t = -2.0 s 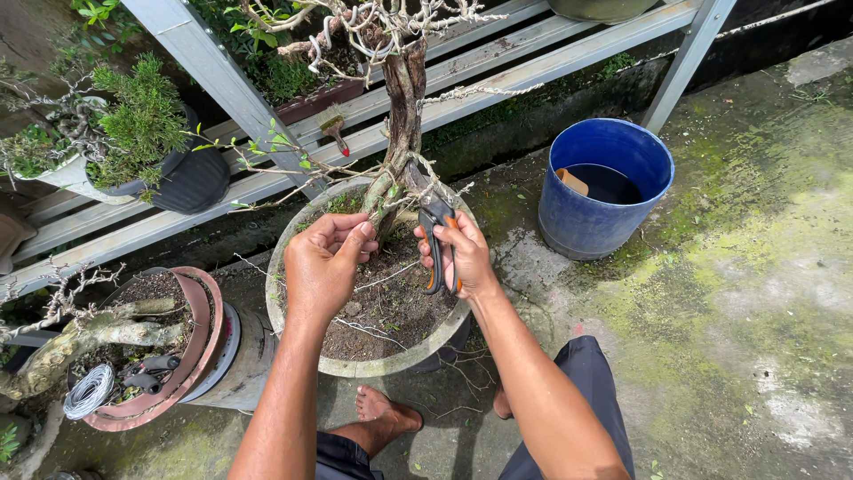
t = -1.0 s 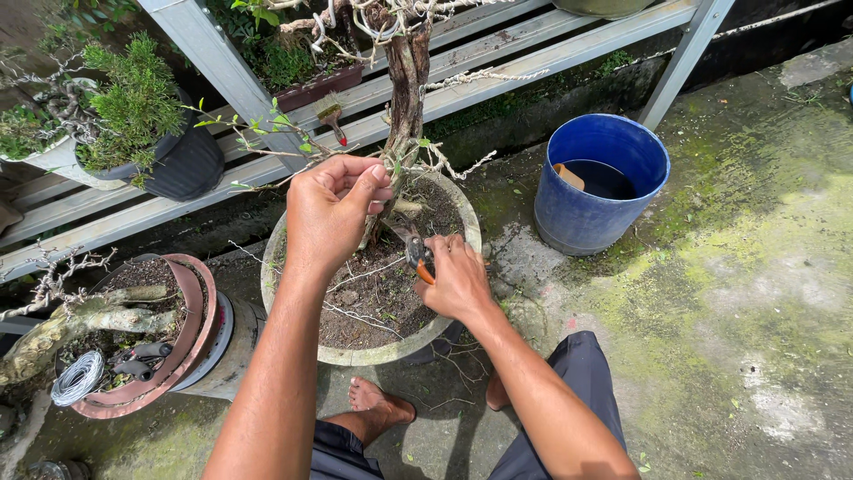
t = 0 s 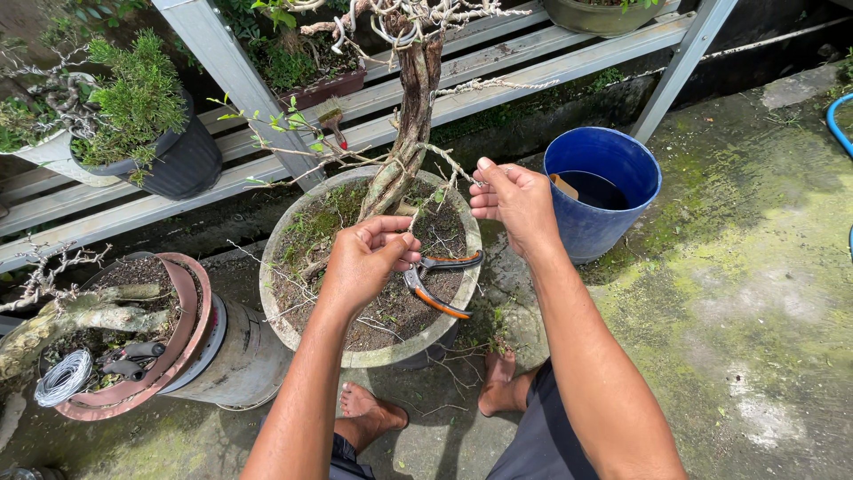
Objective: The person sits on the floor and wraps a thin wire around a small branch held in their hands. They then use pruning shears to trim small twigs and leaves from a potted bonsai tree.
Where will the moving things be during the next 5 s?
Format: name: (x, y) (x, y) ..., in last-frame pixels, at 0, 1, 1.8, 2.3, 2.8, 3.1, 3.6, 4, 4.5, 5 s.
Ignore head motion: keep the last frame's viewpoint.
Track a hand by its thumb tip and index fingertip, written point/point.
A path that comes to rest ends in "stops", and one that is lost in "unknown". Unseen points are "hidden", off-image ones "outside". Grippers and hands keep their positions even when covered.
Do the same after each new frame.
orange and black pruning shears: (426, 279) (426, 279) (426, 279) (426, 279) (426, 279) (421, 276) (429, 277) (500, 250) (477, 216) (478, 216)
thin silver wire: (414, 219) (416, 218) (416, 220) (416, 200) (437, 183) (412, 157) (410, 159) (407, 164) (408, 162) (414, 160)
left hand: (412, 238)/(413, 224) (411, 237)/(414, 225) (413, 238)/(415, 225) (386, 181)/(402, 197) (428, 177)/(434, 173) (407, 166)/(413, 156) (401, 159)/(400, 151) (396, 159)/(399, 151) (401, 157)/(407, 148) (407, 158)/(416, 148)
right hand: (478, 162)/(475, 175) (496, 165)/(477, 169) (458, 170)/(450, 180) (445, 174)/(449, 176) (445, 179)/(453, 174) (420, 308)/(432, 251) (438, 303)/(432, 265) (520, 286)/(511, 227) (491, 242)/(495, 194) (498, 246)/(498, 191)

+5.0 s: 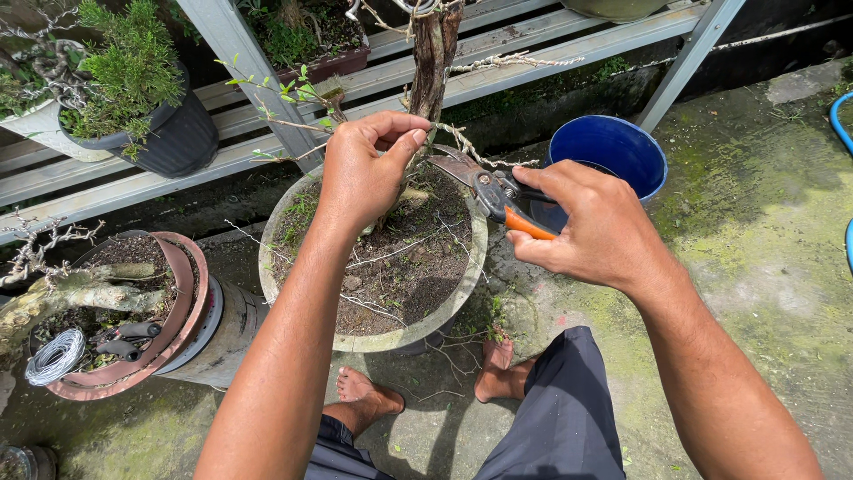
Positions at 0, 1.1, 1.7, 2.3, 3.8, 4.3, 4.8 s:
orange and black pruning shears: (500, 197) (450, 273) (407, 279) (405, 271) stops
thin silver wire: (428, 139) (428, 158) (423, 160) (426, 175) (412, 169) stops
left hand: (421, 137)/(430, 126) (416, 171)/(426, 152) (419, 170)/(414, 163) (418, 185)/(416, 192) (405, 179)/(406, 171) stops
right hand: (513, 232)/(515, 174) (453, 303)/(458, 257) (403, 305)/(410, 260) (447, 156)/(443, 154) (437, 152)/(439, 158) (434, 155)/(436, 159) (439, 162)/(440, 163)

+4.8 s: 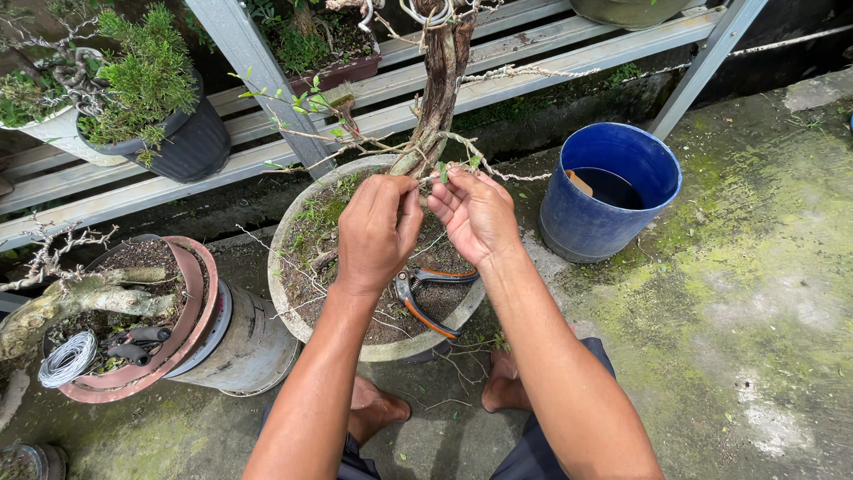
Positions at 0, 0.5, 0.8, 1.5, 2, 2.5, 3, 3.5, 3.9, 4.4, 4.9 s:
thin silver wire: (426, 180) (426, 180) (425, 181) (428, 182) (427, 193) (440, 191) (428, 198) (423, 196) (431, 209) stops
left hand: (411, 189)/(418, 185) (415, 196)/(415, 186) (414, 188)/(412, 183) (419, 187)/(418, 175) (416, 200)/(407, 164) (422, 205)/(440, 196) (429, 205)/(423, 199) (402, 190)/(410, 188) (438, 232)/(435, 235) (415, 209)/(419, 208) (437, 227)/(430, 235)

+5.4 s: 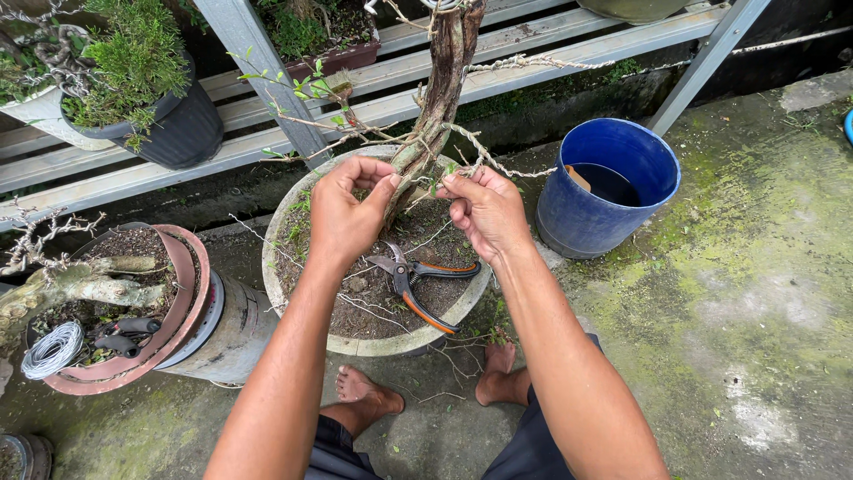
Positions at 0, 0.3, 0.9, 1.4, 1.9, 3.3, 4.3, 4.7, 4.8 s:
thin silver wire: (418, 183) (429, 168) (425, 163) (436, 171) (446, 178) (439, 194) (429, 194) (451, 185) (443, 175)
left hand: (395, 179)/(393, 173) (418, 172)/(411, 150) (402, 154)/(404, 156) (502, 187)/(497, 191) (442, 179)/(436, 173) (425, 172)/(428, 165) (444, 164)/(442, 172) (438, 181)/(441, 180) (431, 183)/(439, 172)
right hand: (445, 177)/(455, 178) (441, 172)/(454, 177) (453, 165)/(453, 175) (465, 187)/(465, 190) (448, 172)/(452, 186) (452, 215)/(447, 210) (471, 162)/(450, 179) (464, 169)/(463, 182) (465, 172)/(464, 184)

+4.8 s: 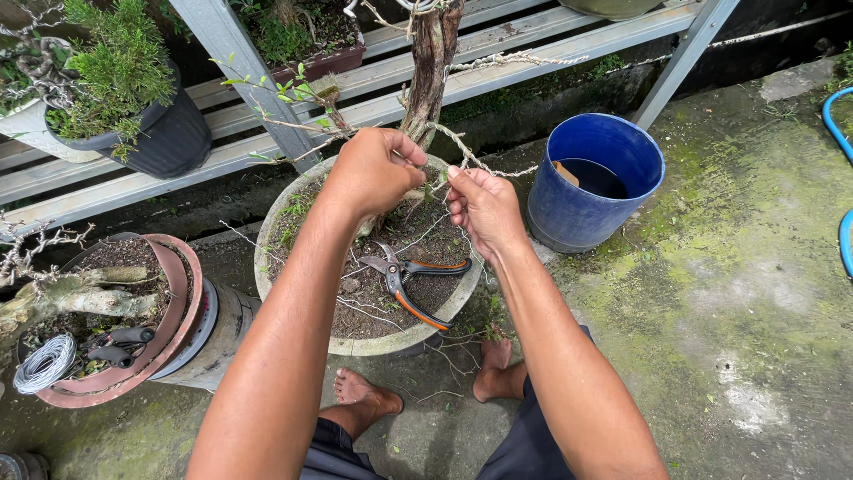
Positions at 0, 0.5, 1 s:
thin silver wire: (429, 173) (439, 175) (436, 207)
left hand: (417, 182)/(425, 171) (438, 155)/(443, 153) (427, 231)/(434, 235)

